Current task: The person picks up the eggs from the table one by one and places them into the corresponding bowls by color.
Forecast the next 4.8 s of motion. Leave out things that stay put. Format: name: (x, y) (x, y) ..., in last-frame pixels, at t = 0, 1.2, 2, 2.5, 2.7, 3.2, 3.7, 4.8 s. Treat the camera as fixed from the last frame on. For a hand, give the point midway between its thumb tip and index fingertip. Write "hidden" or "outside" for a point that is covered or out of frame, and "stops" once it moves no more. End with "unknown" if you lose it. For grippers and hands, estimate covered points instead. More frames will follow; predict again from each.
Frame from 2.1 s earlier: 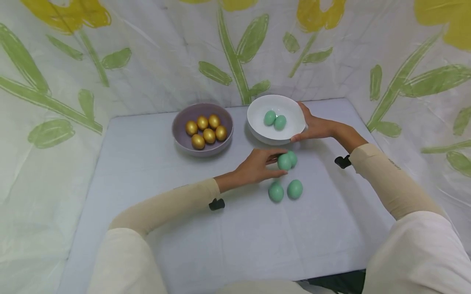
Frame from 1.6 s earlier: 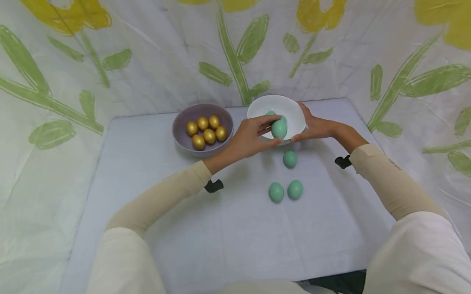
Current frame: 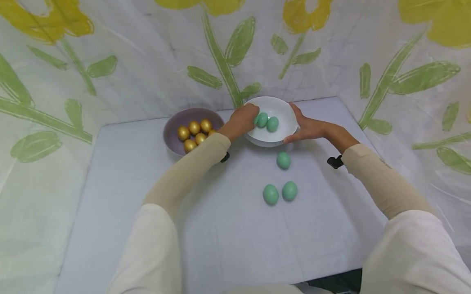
mint green egg: (271, 194) (271, 194) (271, 194) (271, 194) (271, 194) (271, 194) (271, 194) (265, 137)
left hand: (251, 120) (253, 120) (272, 104) (282, 151) (281, 171) (272, 191) (271, 194) (265, 137)

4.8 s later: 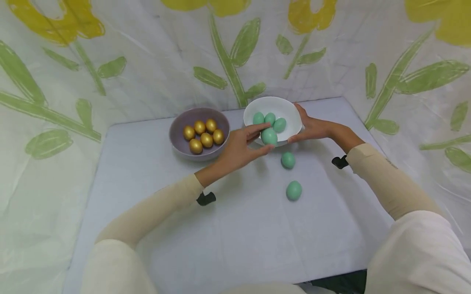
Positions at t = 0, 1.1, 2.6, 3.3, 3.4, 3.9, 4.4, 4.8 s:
mint green egg: (269, 136) (261, 124) hidden (259, 127) stops
left hand: (269, 137) (259, 127) (259, 129) (275, 119) (280, 123) (295, 157) (288, 157) (286, 157)

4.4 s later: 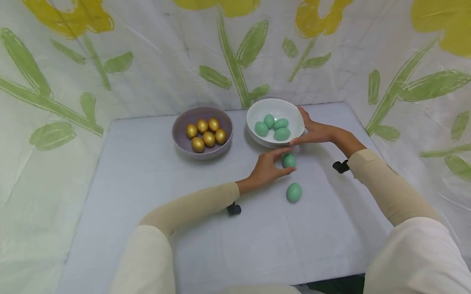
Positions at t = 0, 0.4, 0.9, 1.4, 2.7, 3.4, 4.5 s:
mint green egg: (288, 161) (287, 161) (287, 161) (294, 165) (278, 120) (274, 127) (274, 130)
left hand: (290, 159) (289, 159) (289, 163) (295, 165) (279, 120) (275, 128) (271, 129)

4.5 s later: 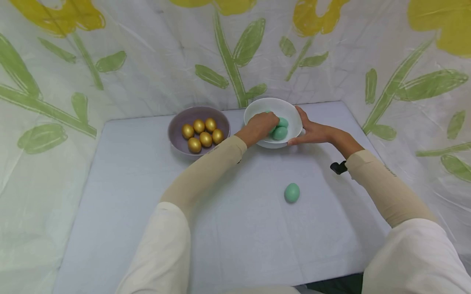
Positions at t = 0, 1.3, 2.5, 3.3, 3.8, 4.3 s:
mint green egg: (291, 193) (291, 193) (291, 193) (294, 193) (290, 167) (271, 130)
left hand: (269, 129) (300, 126) (293, 189) (294, 195) (289, 166) (274, 131)

